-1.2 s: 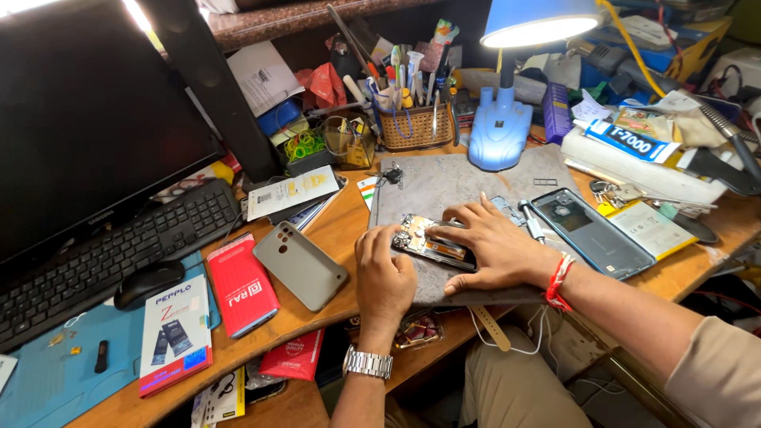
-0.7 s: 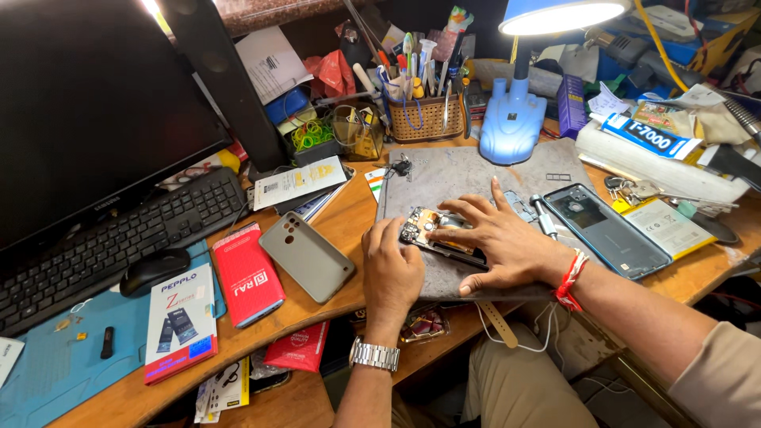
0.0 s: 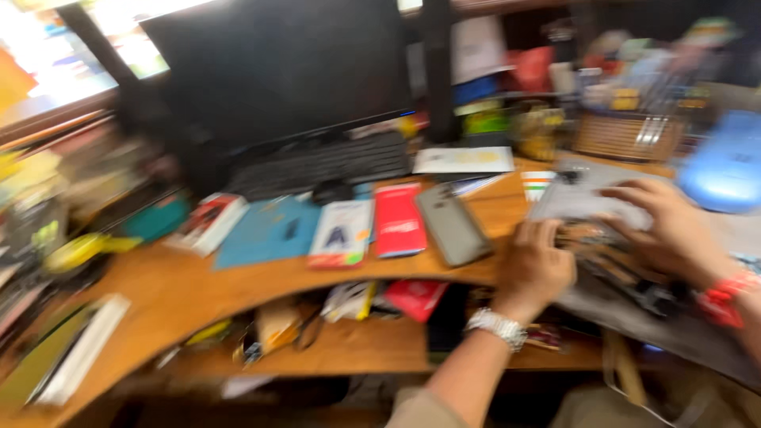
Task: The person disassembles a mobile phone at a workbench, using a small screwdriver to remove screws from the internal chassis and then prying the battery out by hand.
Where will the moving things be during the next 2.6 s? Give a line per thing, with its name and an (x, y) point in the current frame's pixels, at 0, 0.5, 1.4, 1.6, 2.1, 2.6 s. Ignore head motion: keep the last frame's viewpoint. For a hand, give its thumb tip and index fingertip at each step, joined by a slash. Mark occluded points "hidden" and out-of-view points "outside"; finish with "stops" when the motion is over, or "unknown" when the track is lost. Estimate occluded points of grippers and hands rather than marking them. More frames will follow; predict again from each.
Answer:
opened phone chassis with exposed circuit board: (612, 264) (569, 252) (587, 254) (584, 238) (590, 254) (584, 253)
left hand: (556, 246)/(555, 223) (529, 234)/(521, 215) (547, 228)/(518, 224) (546, 222)/(521, 224) (524, 228)/(523, 215) (518, 229)/(521, 214)
right hand: (598, 219)/(600, 194) (559, 205)/(558, 174) (540, 218)/(538, 212) (541, 209)/(537, 202) (561, 223)/(538, 210) (534, 228)/(537, 213)

